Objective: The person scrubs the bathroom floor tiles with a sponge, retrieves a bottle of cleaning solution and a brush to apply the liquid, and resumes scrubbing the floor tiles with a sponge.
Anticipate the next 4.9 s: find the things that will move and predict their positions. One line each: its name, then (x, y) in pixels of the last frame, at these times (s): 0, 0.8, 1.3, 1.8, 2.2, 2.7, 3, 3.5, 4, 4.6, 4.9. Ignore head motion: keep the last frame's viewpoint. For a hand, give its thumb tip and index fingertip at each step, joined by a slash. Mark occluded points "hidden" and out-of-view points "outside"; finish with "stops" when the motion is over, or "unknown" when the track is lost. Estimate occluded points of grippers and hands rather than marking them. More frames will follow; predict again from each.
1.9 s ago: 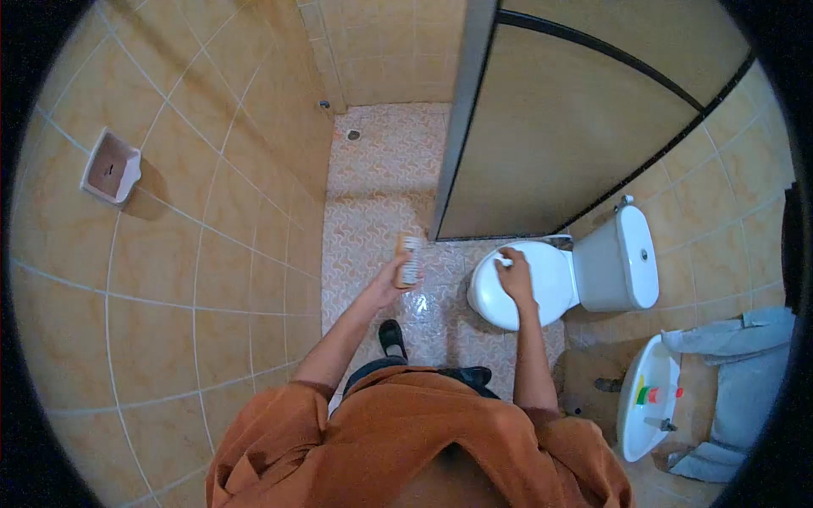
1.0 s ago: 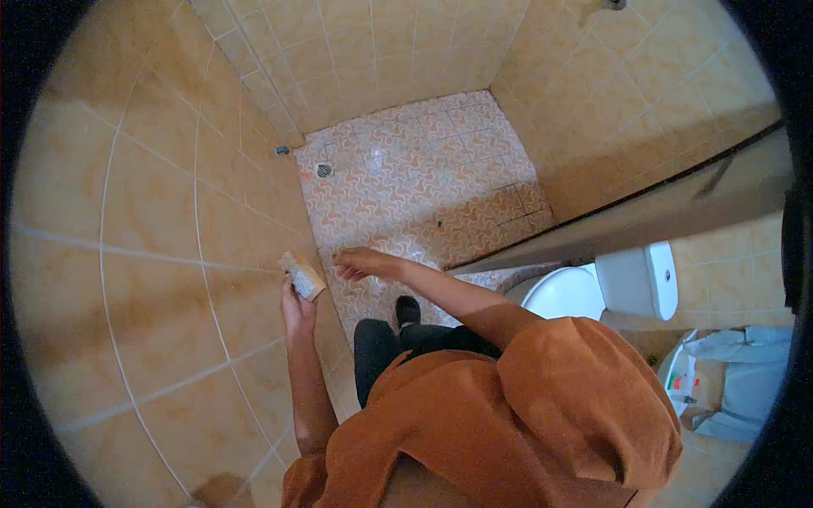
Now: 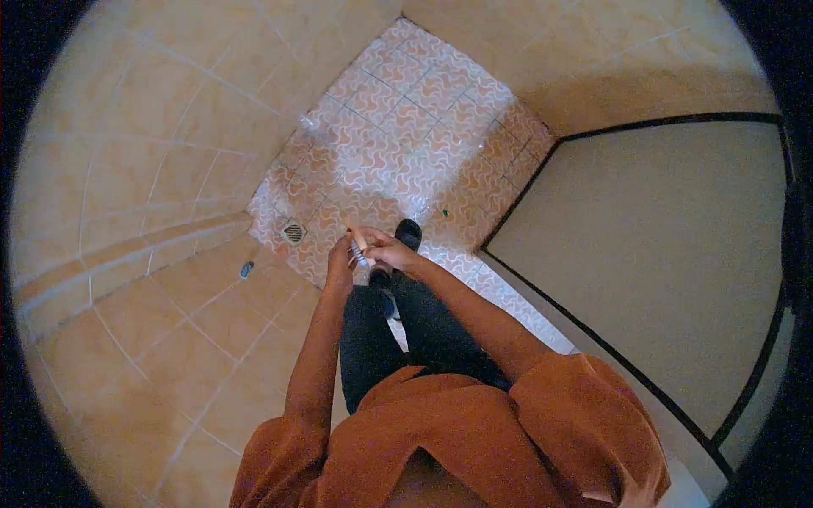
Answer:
tan scrub brush with white bristles: (358, 244) (399, 174) (408, 154) (429, 149) (451, 174) (473, 204) (479, 212) (462, 210) (456, 197) (447, 185) (448, 184)
small green scrap: (446, 213) (446, 213) (446, 213) (446, 213) (446, 213) (446, 213) (446, 213) (446, 213) (412, 182) (366, 142) (267, 205)
left hand: (344, 235)/(352, 234) (385, 177)/(385, 179) (400, 169)/(402, 164) (410, 147)/(412, 141) (427, 167)/(427, 164) (423, 187)/(431, 178) (426, 187)/(434, 182) (448, 208)/(449, 208) (445, 206)/(446, 205) (370, 140)/(365, 138) (272, 202)/(264, 201)
right hand: (364, 250)/(361, 229) (394, 180)/(403, 174) (402, 161)/(408, 154) (427, 154)/(431, 154) (443, 179)/(449, 179) (462, 203)/(471, 202) (471, 214)/(478, 213) (451, 214)/(461, 210) (451, 203)/(456, 198) (444, 191)/(449, 185) (444, 191)/(447, 183)

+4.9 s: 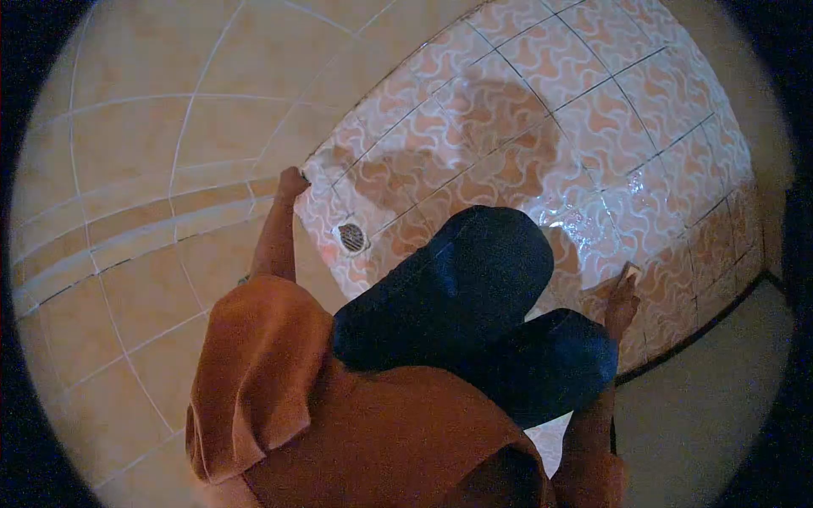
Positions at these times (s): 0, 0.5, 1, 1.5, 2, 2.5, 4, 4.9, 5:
tan scrub brush with white bristles: (630, 276) (626, 274) (605, 370) (593, 369) (644, 326) (648, 320) (626, 373) (624, 353) (638, 306)
left hand: (309, 182)/(298, 174) (584, 154)/(599, 146) (575, 258)/(593, 248) (561, 274)/(592, 259) (581, 257)/(600, 249) (582, 260)/(605, 251) (580, 263)/(608, 257) stops
right hand: (618, 287)/(630, 273) (617, 282)/(625, 277) (595, 357)/(607, 362) (586, 349)/(597, 360) (630, 317)/(640, 324) (632, 315)/(644, 320) (617, 367)/(625, 375) (617, 338)/(630, 345) (621, 301)/(634, 305)

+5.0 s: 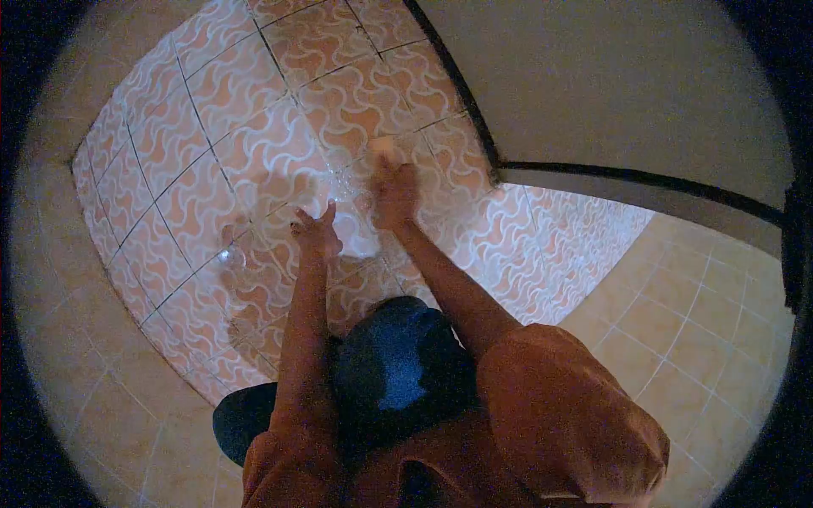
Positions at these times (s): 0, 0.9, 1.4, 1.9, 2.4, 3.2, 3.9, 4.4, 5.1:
tan scrub brush with white bristles: (384, 152) (492, 208) (435, 173) (343, 144) (270, 147) (280, 147) (244, 269) (258, 285) (213, 234)
left hand: (332, 242)/(329, 204) (328, 242)/(327, 205) (329, 244)/(331, 204) (333, 241)/(330, 202) (335, 239)/(333, 208) (346, 211)/(314, 200) (209, 300)/(205, 302) (229, 272)/(228, 270) (278, 296)/(265, 266)
right hand: (377, 180)/(383, 159) (484, 227)/(495, 213) (437, 192)/(440, 184) (355, 158)/(358, 150) (290, 160)/(286, 141) (298, 155)/(285, 143) (260, 263)/(255, 252) (266, 277)/(263, 263) (221, 235)/(226, 224)

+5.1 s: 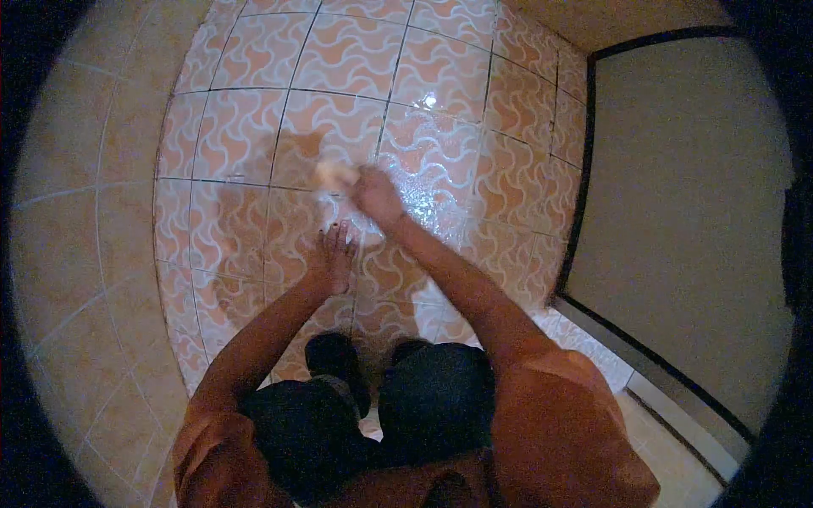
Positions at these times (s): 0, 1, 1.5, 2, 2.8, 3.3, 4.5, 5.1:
tan scrub brush with white bristles: (335, 175) (507, 179) (476, 247) (405, 288) (375, 277) (346, 260) (385, 229) (375, 194)
right hand: (347, 184)/(354, 178) (492, 196)/(510, 179) (479, 268)/(487, 259) (416, 295)/(421, 279) (376, 289)/(362, 266) (428, 165)/(425, 149) (440, 162)/(439, 154) (433, 167)/(432, 155)

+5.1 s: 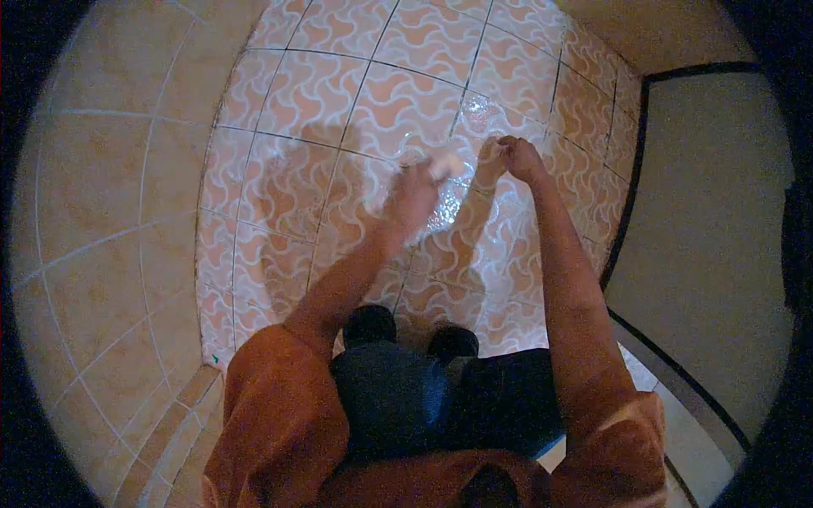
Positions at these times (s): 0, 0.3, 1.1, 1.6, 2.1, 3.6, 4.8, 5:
tan scrub brush with white bristles: (443, 168) (355, 155) (305, 204) (239, 162) (356, 186) (310, 108) (334, 119) (442, 211)
left hand: (438, 180)/(433, 169) (360, 179)/(362, 165) (314, 219)/(309, 210) (260, 167)/(248, 162) (357, 204)/(353, 192) (319, 113)/(311, 105) (344, 143)/(333, 127) (428, 232)/(439, 214)
right hand: (501, 152)/(500, 142) (499, 152)/(497, 144) (480, 145)/(481, 132) (487, 144)/(487, 133) (479, 147)/(479, 136) (497, 141)/(491, 129) (504, 152)/(501, 141) (493, 157)/(489, 145)

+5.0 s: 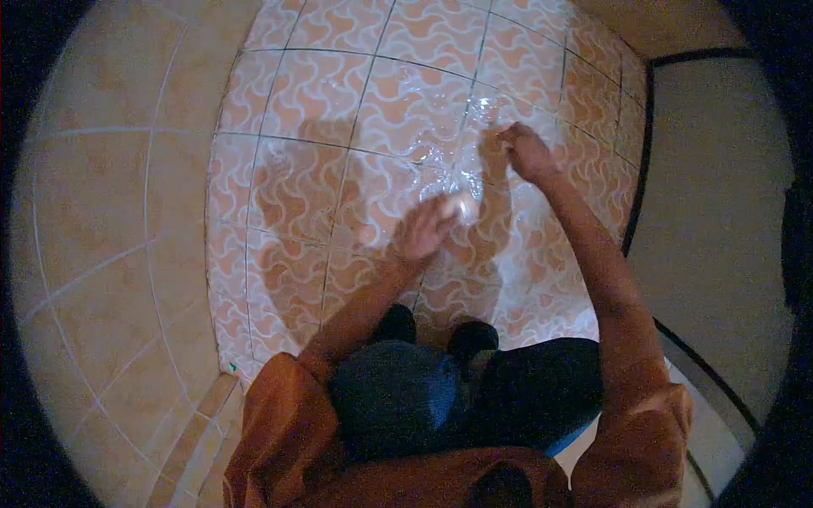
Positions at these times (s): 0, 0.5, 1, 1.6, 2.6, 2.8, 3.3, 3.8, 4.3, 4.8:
tan scrub brush with white bristles: (457, 207) (415, 293) (599, 179) (622, 231) (523, 179) (512, 194) (584, 110) (613, 135) (642, 127) (617, 269)
left hand: (444, 229)/(454, 210) (382, 231)/(388, 216) (408, 226)/(425, 201) (404, 239)/(425, 203) (542, 234)/(524, 220) (508, 191)/(494, 183) (436, 98)/(444, 77) (448, 101)/(456, 71) (437, 97)/(439, 81) (399, 104)/(401, 88)
right hand: (506, 149)/(501, 138) (432, 285)/(419, 273) (591, 182)/(596, 176) (606, 244)/(617, 234) (522, 205)/(528, 199) (528, 200)/(521, 198) (563, 119)/(572, 113) (599, 136)/(607, 134) (633, 128)/(634, 118) (606, 256)/(613, 264)

